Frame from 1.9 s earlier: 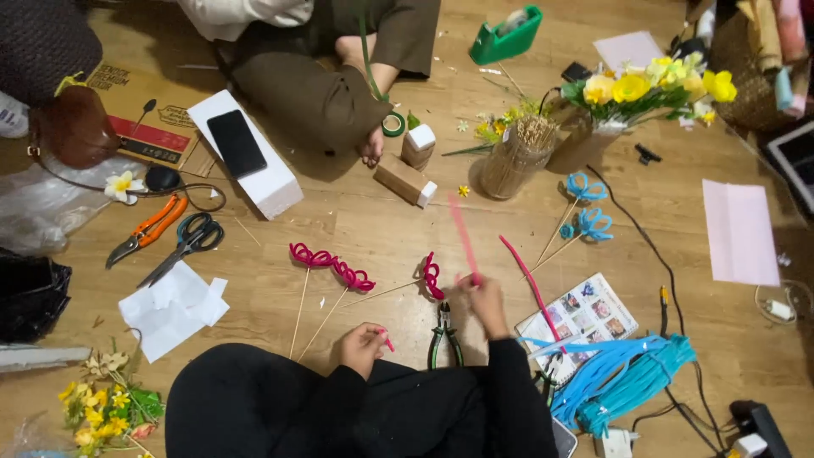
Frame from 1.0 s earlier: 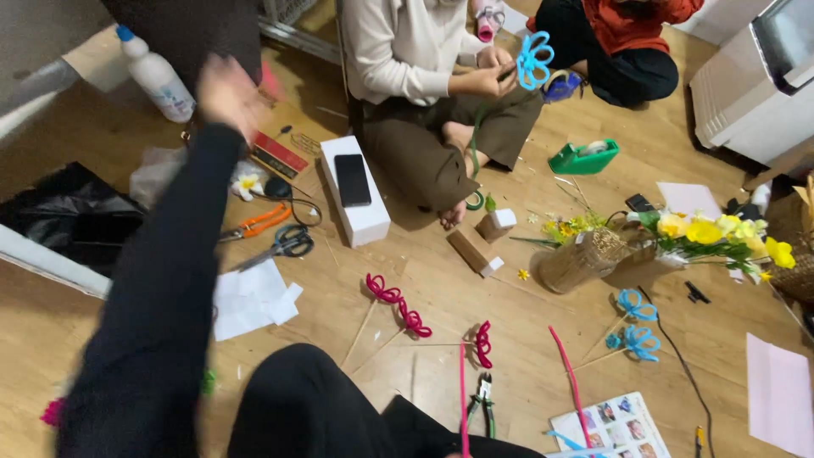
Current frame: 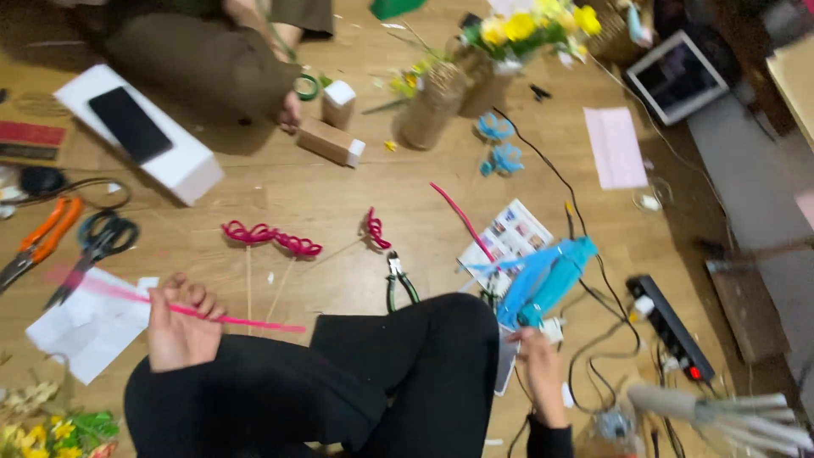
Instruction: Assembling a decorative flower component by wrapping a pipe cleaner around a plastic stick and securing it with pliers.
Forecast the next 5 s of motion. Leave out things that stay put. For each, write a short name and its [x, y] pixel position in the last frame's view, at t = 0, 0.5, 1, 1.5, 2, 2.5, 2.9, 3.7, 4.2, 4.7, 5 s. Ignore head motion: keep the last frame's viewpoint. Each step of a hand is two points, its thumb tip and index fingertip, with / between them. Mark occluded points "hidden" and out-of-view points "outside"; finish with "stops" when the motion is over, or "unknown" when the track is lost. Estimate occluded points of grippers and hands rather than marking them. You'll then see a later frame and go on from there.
bright pink pipe cleaner: [178, 308] [396, 322] [498, 246] [524, 204] [252, 453] [319, 351] [359, 371] [323, 379] [329, 372] [339, 365] [328, 339]
translucent white plastic stick: [468, 285] [468, 285] [495, 255] [525, 221] [331, 411] [313, 391] [332, 358] [412, 387] [393, 390] [437, 344] [417, 309]
left hand: [167, 289]/[188, 282] [369, 322]/[370, 300] [361, 354]/[364, 340] [356, 342]/[364, 335] [326, 378]/[350, 409] [294, 423]/[313, 378] [292, 385]/[310, 374] [329, 398]/[331, 382] [337, 404]/[328, 388] [351, 389]/[348, 357] [340, 357]/[334, 338]
right hand: [523, 331]/[502, 339] [401, 328]/[395, 310] [481, 265]/[491, 267] [513, 242]/[512, 240] [302, 430]/[287, 428] [357, 357]/[353, 355] [371, 365]/[358, 353] [341, 347]/[333, 353] [335, 353]/[334, 353] [345, 336]/[347, 339] [337, 327]/[334, 324]

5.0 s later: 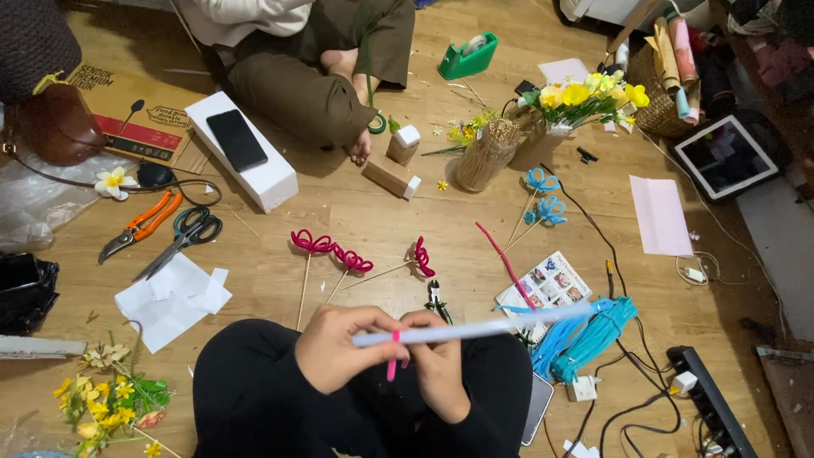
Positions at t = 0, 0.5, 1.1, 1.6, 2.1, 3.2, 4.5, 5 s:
bright pink pipe cleaner: [396, 338] [385, 325] [390, 395] [391, 346] [402, 415] [397, 392] [376, 447] [383, 433]
translucent white plastic stick: [473, 328] [437, 304] [434, 403] [460, 316] [439, 420] [483, 369] [423, 449] [427, 455]
left hand: [407, 354]/[405, 336] [391, 332]/[381, 313] [393, 415]/[406, 376] [397, 354]/[400, 325] [406, 432]/[401, 412] [405, 411]/[392, 393] [379, 448]/[382, 433] [378, 436]/[382, 423]
right hand: [403, 331]/[398, 329] [402, 344]/[401, 341] [403, 378]/[402, 380] [404, 372]/[389, 376] [422, 405]/[424, 411] [406, 396]/[400, 376] [385, 440]/[392, 439] [396, 426]/[394, 438]

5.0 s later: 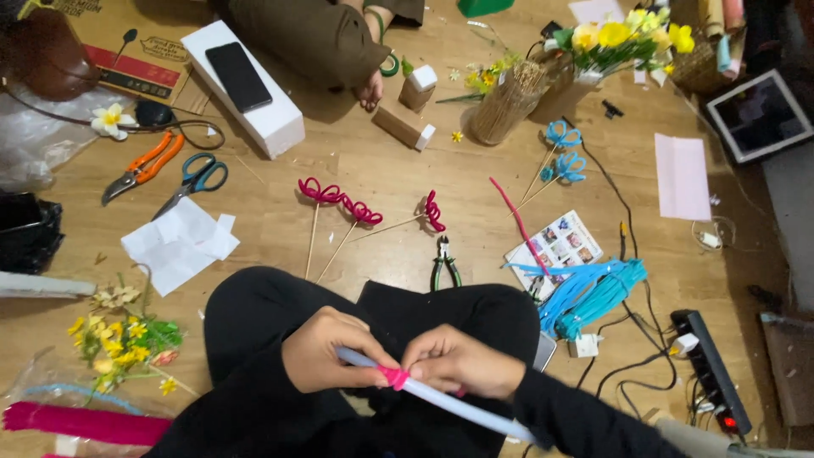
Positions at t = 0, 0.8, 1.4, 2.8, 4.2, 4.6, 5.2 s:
bright pink pipe cleaner: [394, 377] [404, 367] [429, 314] [414, 327] [391, 314] [382, 288] [396, 309]
translucent white plastic stick: [439, 398] [481, 327] [517, 238] [482, 231] [453, 248] [428, 226] [419, 278]
left hand: [390, 379]/[394, 366] [393, 368]/[405, 359] [423, 318]/[423, 306] [412, 323]/[407, 322] [390, 310]/[382, 308] [379, 289]/[375, 286] [397, 297]/[375, 314]
right hand: [407, 370]/[405, 381] [419, 354]/[416, 362] [443, 319]/[437, 309] [415, 325]/[405, 318] [386, 315]/[382, 315] [399, 280]/[400, 292] [410, 296]/[418, 304]

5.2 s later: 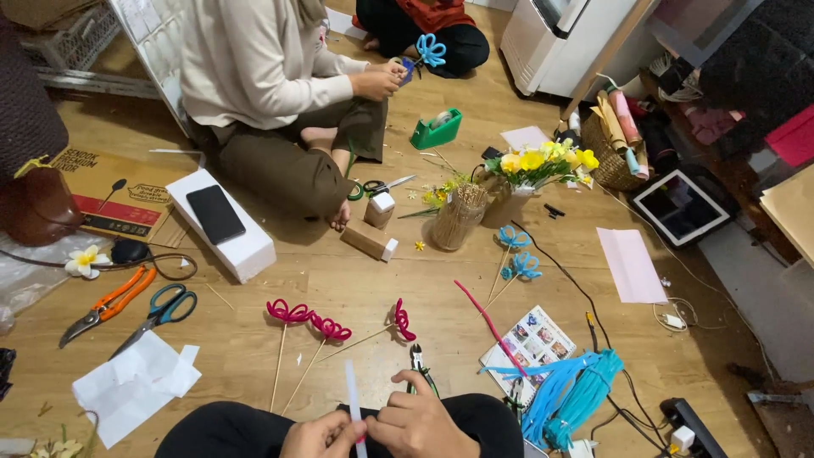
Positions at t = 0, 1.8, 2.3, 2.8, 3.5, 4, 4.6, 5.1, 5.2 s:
bright pink pipe cleaner: [360, 436] [253, 341] [399, 397] [401, 418] [397, 427] [410, 439] [406, 445] stops
translucent white plastic stick: [354, 407] hidden outside stops
left hand: [364, 421]/[341, 444] [258, 352]/[235, 335] [404, 414]/[393, 386] [403, 427]/[385, 413] [406, 452]/[387, 430] [405, 457]/[396, 442] outside/[398, 454] [413, 452]/[405, 446] [416, 453]/[405, 443]

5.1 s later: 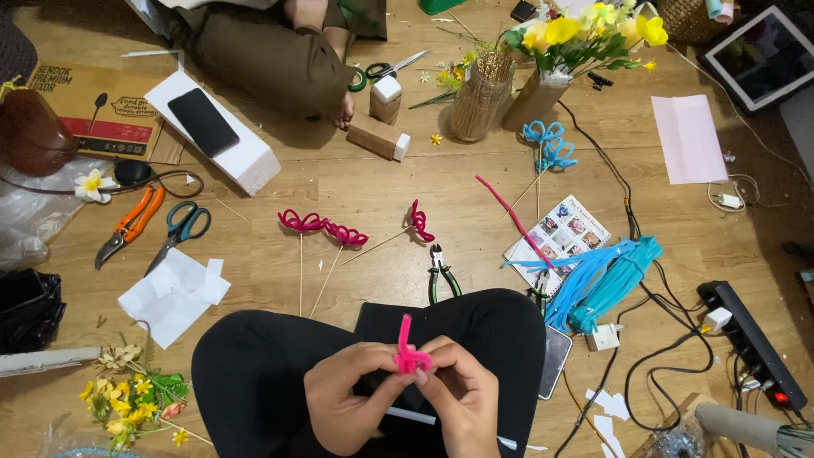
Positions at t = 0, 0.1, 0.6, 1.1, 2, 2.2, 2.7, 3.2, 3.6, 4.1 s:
bright pink pipe cleaner: [410, 358] [409, 358] [407, 353] [418, 383] [423, 369] [433, 380] [435, 377] [435, 389] [418, 396] [430, 391]
left hand: [419, 370]/[410, 364] [422, 370]/[411, 361] [416, 369]/[404, 366] [426, 387]/[413, 382] [418, 371]/[415, 370] [425, 392]/[424, 385] [426, 388]/[421, 383] [424, 402]/[419, 393] [413, 405]/[414, 405] [426, 404]/[418, 394]
right hand: [414, 370]/[414, 376] [410, 371]/[409, 377] [444, 359]/[432, 345] [416, 371]/[419, 382] [450, 339]/[446, 347] [455, 334]/[455, 341] [468, 341]/[465, 333] [431, 395]/[435, 392] [444, 411]/[429, 397] [435, 390]/[444, 407]

